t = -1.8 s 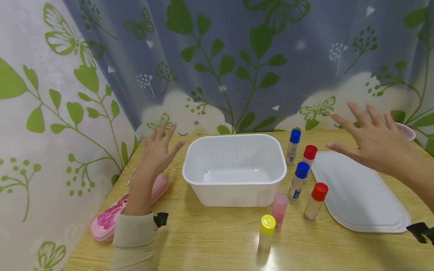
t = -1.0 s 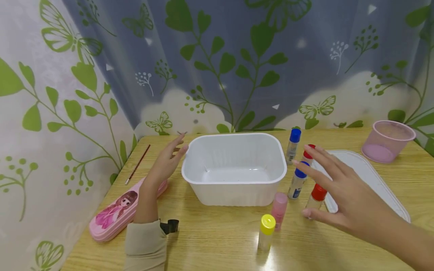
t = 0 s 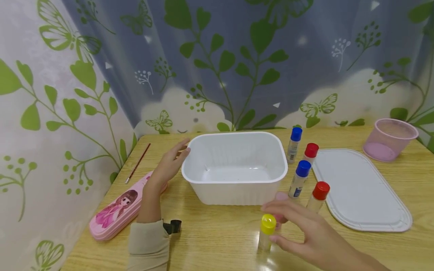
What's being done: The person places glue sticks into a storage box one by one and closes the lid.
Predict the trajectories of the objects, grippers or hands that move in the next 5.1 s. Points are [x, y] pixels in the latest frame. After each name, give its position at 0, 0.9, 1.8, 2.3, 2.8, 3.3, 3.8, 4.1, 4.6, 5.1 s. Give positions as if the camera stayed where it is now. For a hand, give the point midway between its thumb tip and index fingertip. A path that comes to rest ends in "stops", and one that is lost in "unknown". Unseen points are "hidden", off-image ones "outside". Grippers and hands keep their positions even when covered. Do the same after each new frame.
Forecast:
glue stick with yellow cap: [267, 232] [266, 234] [257, 208] [244, 168] [229, 143] [217, 144] [209, 159] [209, 168] [207, 173] [205, 175]
right hand: [263, 220] [260, 219] [254, 190] [242, 149] [225, 122] [211, 128] [204, 145] [203, 156] [203, 165] [202, 171]

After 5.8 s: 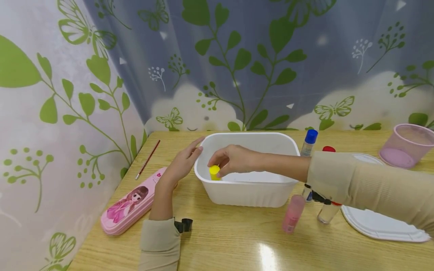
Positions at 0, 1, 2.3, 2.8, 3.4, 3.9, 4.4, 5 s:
pink glue stick: [294, 213] [294, 213] [293, 212] [290, 200] [273, 171] [261, 145] [245, 151] [239, 163]
right hand: [213, 170] [287, 178] [291, 198] [288, 185] [272, 154] [261, 125] [242, 134] [235, 151]

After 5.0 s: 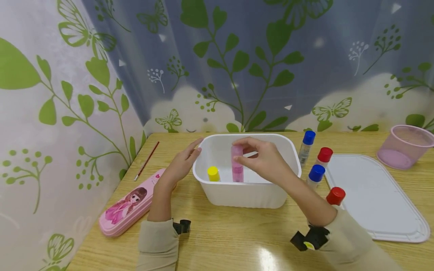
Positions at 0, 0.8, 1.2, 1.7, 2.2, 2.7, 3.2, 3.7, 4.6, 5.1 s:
pink glue stick: [237, 164] [236, 172] stops
right hand: [233, 152] [232, 167] [231, 172] [231, 171] [232, 169] [251, 162] [312, 164] [332, 185] [328, 191] [331, 180]

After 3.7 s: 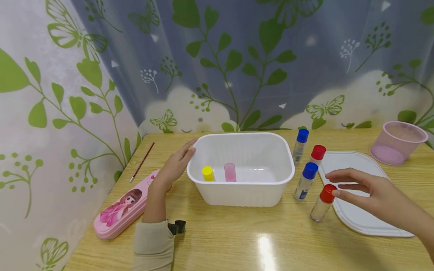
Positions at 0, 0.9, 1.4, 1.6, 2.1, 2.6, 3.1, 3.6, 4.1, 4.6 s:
glue stick with red cap: [323, 202] [323, 204] [324, 194] [325, 187] [318, 162] [289, 143] [263, 147] [259, 160] [256, 169] [256, 173]
right hand: [325, 183] [321, 189] [324, 177] [324, 169] [321, 143] [290, 121] [262, 128] [255, 144] [253, 157] [252, 167]

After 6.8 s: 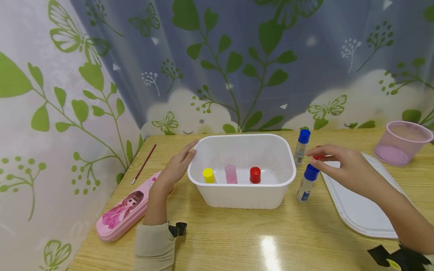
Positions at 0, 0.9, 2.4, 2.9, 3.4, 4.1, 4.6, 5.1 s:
glue stick with blue cap: [308, 183] [308, 180] [276, 128] [248, 129] [229, 133] [214, 144] [211, 158] [211, 165]
right hand: [303, 157] [303, 164] [275, 106] [245, 109] [225, 116] [209, 129] [205, 146] [207, 156]

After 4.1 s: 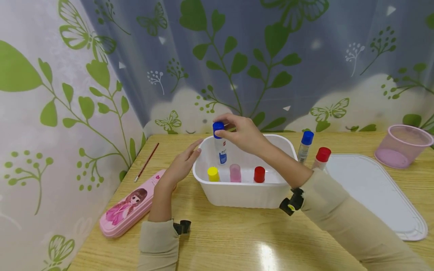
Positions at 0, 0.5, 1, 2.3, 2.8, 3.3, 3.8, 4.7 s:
glue stick with blue cap: [220, 143] [216, 157] [216, 164] stops
right hand: [215, 129] [210, 145] [211, 155] [219, 149] [269, 132] [322, 134] [321, 147] [318, 148]

